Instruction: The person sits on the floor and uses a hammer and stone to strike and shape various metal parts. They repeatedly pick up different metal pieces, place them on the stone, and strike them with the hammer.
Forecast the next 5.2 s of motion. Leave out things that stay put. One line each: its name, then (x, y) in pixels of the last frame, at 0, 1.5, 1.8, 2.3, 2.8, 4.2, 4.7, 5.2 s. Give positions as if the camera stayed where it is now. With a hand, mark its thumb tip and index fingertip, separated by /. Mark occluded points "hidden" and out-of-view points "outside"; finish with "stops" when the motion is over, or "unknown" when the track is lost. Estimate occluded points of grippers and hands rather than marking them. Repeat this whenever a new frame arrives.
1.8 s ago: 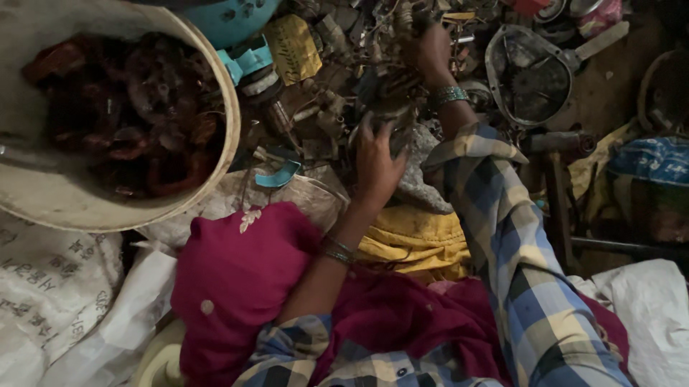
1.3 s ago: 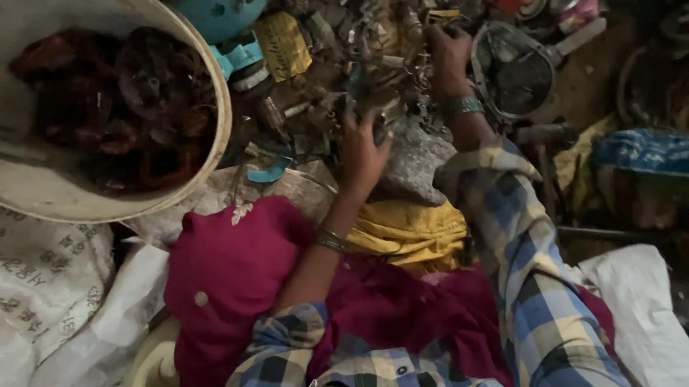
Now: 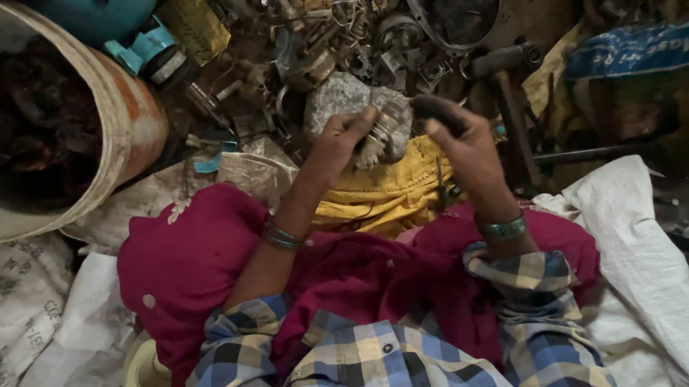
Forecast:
ribbed metal tap valve: (379, 131) (399, 127) (400, 127) (398, 126) (385, 105) (388, 118) (391, 127) (392, 126)
left hand: (366, 110)/(375, 118) (385, 128)/(385, 106) (385, 127)/(387, 110) (382, 125)/(385, 107) (364, 108)/(365, 94) (384, 130)/(376, 99) (397, 144)/(384, 119) (393, 142)/(383, 116)
right hand: (423, 123)/(418, 98) (420, 144)/(421, 114) (413, 141)/(428, 114) (412, 143)/(429, 110) (412, 128)/(410, 109) (429, 111)/(409, 119) (431, 116)/(412, 126) (430, 120)/(415, 110)

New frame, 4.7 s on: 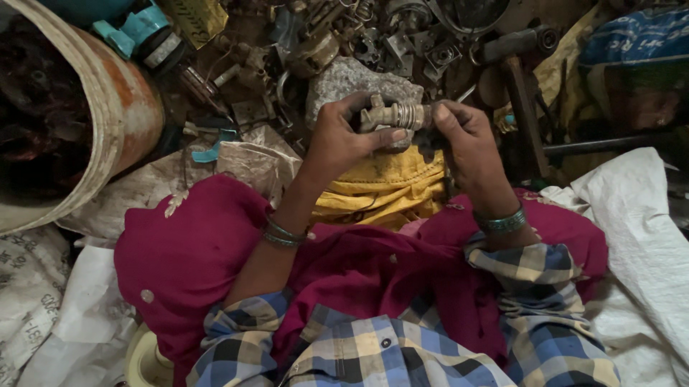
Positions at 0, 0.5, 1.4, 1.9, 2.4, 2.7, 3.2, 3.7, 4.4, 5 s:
ribbed metal tap valve: (396, 115) (397, 114) (398, 114) (399, 115) (400, 117) (404, 119) (405, 120) (398, 120) (395, 120) (358, 63)
left hand: (402, 135)/(390, 108) (399, 133)/(389, 104) (400, 132)/(391, 99) (400, 133)/(392, 103) (406, 141)/(401, 100) (412, 140)/(405, 103) (409, 142)/(403, 104) (400, 128)/(396, 105) (398, 129)/(395, 109) (359, 79)/(335, 51)
right hand: (440, 106)/(419, 116) (439, 111)/(422, 99) (423, 131)/(431, 94) (419, 125)/(425, 101) (417, 126)/(414, 107) (420, 129)/(419, 107) (422, 129)/(421, 106) (410, 140)/(419, 108) (405, 139)/(419, 104) (413, 76)/(412, 64)

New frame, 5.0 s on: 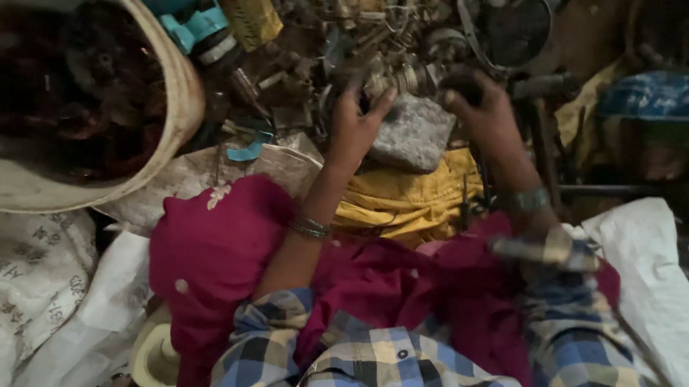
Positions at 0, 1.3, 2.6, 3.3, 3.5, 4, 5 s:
small hollow brass lock body: hidden (522, 158) (504, 182) (494, 182) (493, 181) (483, 186) (489, 186)
left hand: (398, 96)/(377, 68) (499, 162)/(507, 141) (486, 186)/(487, 181) (470, 171)/(475, 182) (470, 170)/(475, 183) (474, 180)/(470, 182) (481, 187)/(478, 180)
right hand: (448, 99)/(447, 88) (514, 169)/(532, 145) (515, 188)/(515, 178) (503, 192)/(510, 172) (505, 194)/(509, 175) (469, 194)/(488, 167) (497, 192)/(498, 178)

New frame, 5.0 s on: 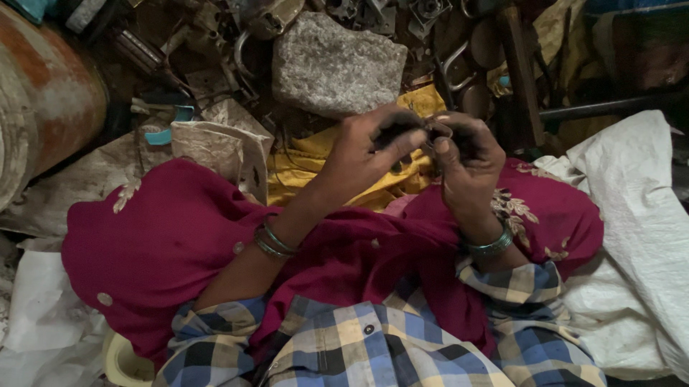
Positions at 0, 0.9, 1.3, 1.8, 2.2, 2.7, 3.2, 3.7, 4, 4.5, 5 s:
small hollow brass lock body: (433, 134) (438, 141) (434, 137) (419, 131) (428, 130) (430, 131) (421, 136) (418, 130) (418, 130) (421, 126) (418, 124)
left hand: (421, 139)/(420, 128) (423, 138)/(423, 136) (422, 132)/(416, 118) (411, 110)/(416, 130) (415, 117)/(419, 131) (421, 123)/(421, 117) (418, 135)/(414, 125) (417, 129)/(405, 116) (416, 132)/(411, 120) (415, 128)/(412, 113) (413, 120)/(407, 115)
right hand: (442, 140)/(443, 122) (429, 144)/(441, 129) (425, 138)/(437, 122) (415, 140)/(425, 124) (420, 136)/(431, 119) (428, 133)/(434, 117) (429, 135)/(427, 124) (424, 125)/(421, 116) (425, 125)/(424, 116) (429, 123)/(432, 115) (422, 120)/(426, 113)

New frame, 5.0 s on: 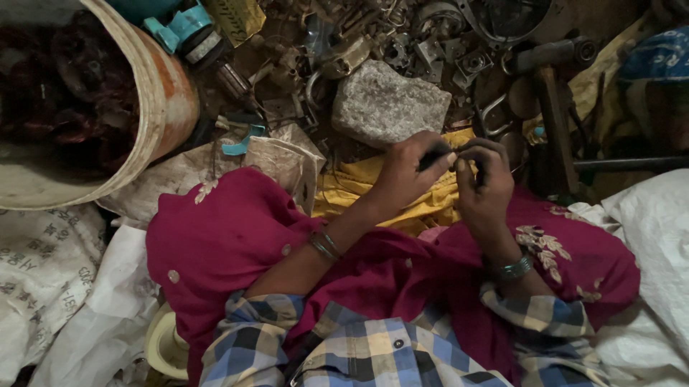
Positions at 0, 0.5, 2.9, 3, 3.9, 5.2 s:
left hand: (452, 158)/(447, 153) (440, 145)/(435, 143) (379, 88)/(364, 81) (380, 85)/(362, 73) (468, 153)/(475, 137) (450, 134)/(460, 133)
right hand: (460, 159)/(464, 153) (441, 165)/(455, 143) unknown

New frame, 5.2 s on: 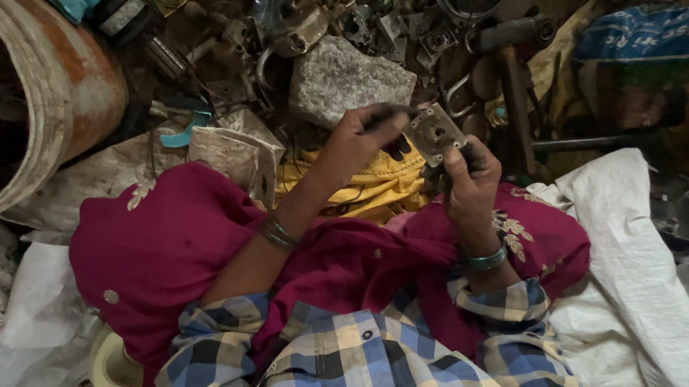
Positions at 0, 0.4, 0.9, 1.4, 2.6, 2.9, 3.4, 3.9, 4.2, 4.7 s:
square metal plate with holes: (435, 134) (429, 136) (443, 62) hidden hidden hidden hidden hidden hidden hidden
old padlock with curved shackle: (299, 32) (299, 32) (299, 32) (299, 32) (295, 18) outside hidden hidden hidden hidden
long dark metal bracket: hidden hidden hidden hidden hidden hidden hidden hidden (477, 51) (426, 112)
left hand: (402, 119)/(412, 117) (406, 128)/(411, 117) (333, 57)/(322, 38) (193, 18)/(182, 3) (180, 17)/outside (179, 19)/(156, 0) (188, 21)/(151, 1) (214, 21)/(188, 3) (319, 47)/(318, 22) (397, 94)/(403, 88)
right hand: (452, 150)/(439, 153) (441, 153)/(434, 155) (449, 104)/(441, 97) (328, 89)/(329, 42) (300, 31)/(304, 4) outside outside outside (445, 62)/(457, 54) (448, 150)/(463, 119)

